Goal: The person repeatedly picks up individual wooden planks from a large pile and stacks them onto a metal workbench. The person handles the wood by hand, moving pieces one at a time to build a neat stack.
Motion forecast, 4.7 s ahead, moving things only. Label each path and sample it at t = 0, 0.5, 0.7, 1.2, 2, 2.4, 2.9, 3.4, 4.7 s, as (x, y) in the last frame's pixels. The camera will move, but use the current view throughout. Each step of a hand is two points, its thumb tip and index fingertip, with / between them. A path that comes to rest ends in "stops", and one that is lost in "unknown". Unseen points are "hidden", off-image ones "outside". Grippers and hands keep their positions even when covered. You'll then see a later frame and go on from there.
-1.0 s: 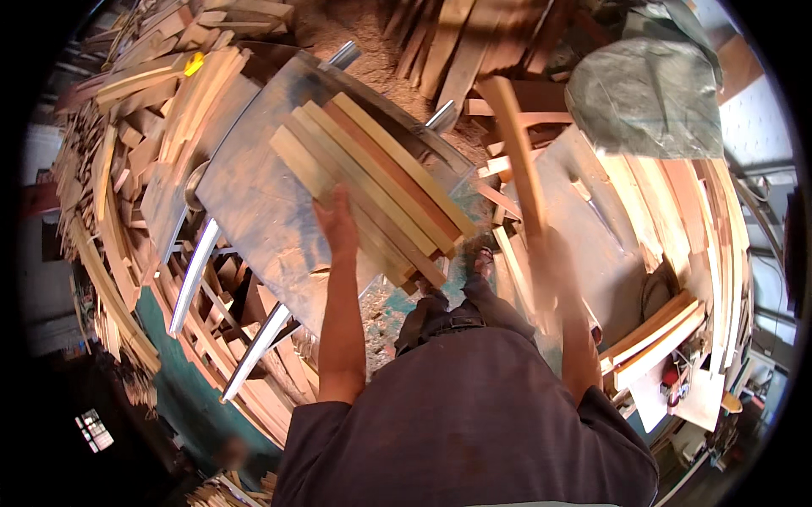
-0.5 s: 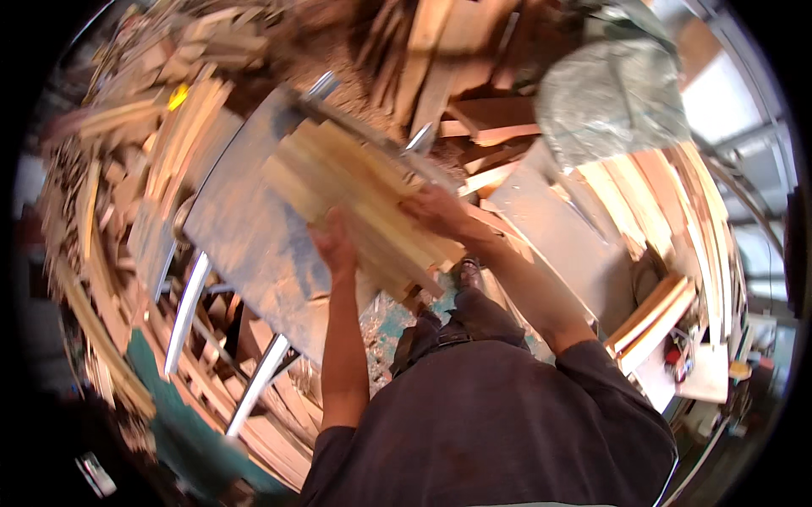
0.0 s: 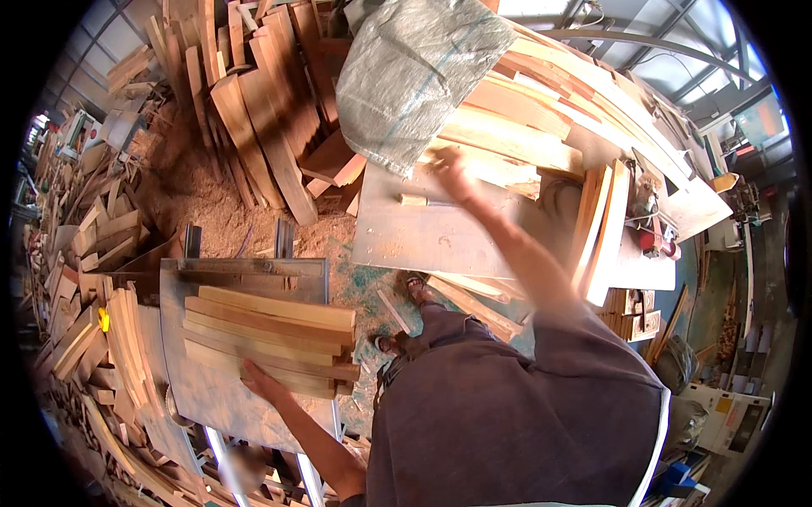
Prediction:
light curved wooden plank: (510, 137) (510, 137) (506, 140) (501, 145) (336, 263) (275, 307) stops
grey-green woven sack: (416, 76) (416, 76) (416, 76) (416, 76) (416, 76) (416, 76) (416, 76) (416, 76) (411, 32)
right hand: (423, 170)/(423, 157) (489, 138)/(497, 127) (497, 146)/(512, 131) (509, 158)/(519, 142) (408, 294)/(405, 276) (295, 322)/(295, 309) (362, 226)/(365, 205) (496, 117)/(507, 86) (401, 16)/(396, 20)

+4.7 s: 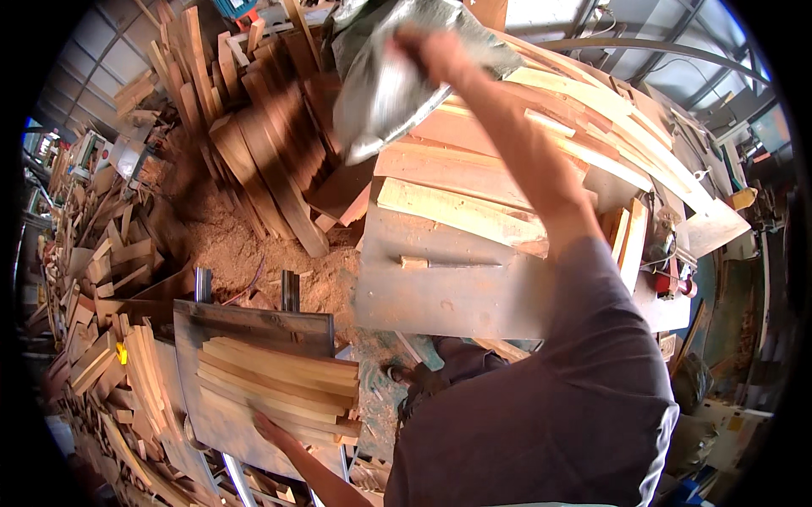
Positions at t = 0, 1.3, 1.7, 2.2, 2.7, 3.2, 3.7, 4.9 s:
grey-green woven sack: (409, 74) (465, 72) stops
wide reddish wooden plank: (480, 134) (510, 151) (632, 228) (628, 269) (631, 285) stops
pale wide wooden plank: (459, 212) (459, 212) (459, 212) (459, 212) (459, 212) (460, 219) (496, 235) (284, 358)
right hand: (399, 50)/(394, 54) (522, 158)/(522, 136) (612, 270)/(633, 262) (612, 278)/(632, 281) (584, 243)/(601, 225) (488, 247)/(498, 209) (515, 275)/(532, 239) (494, 168)/(502, 139)

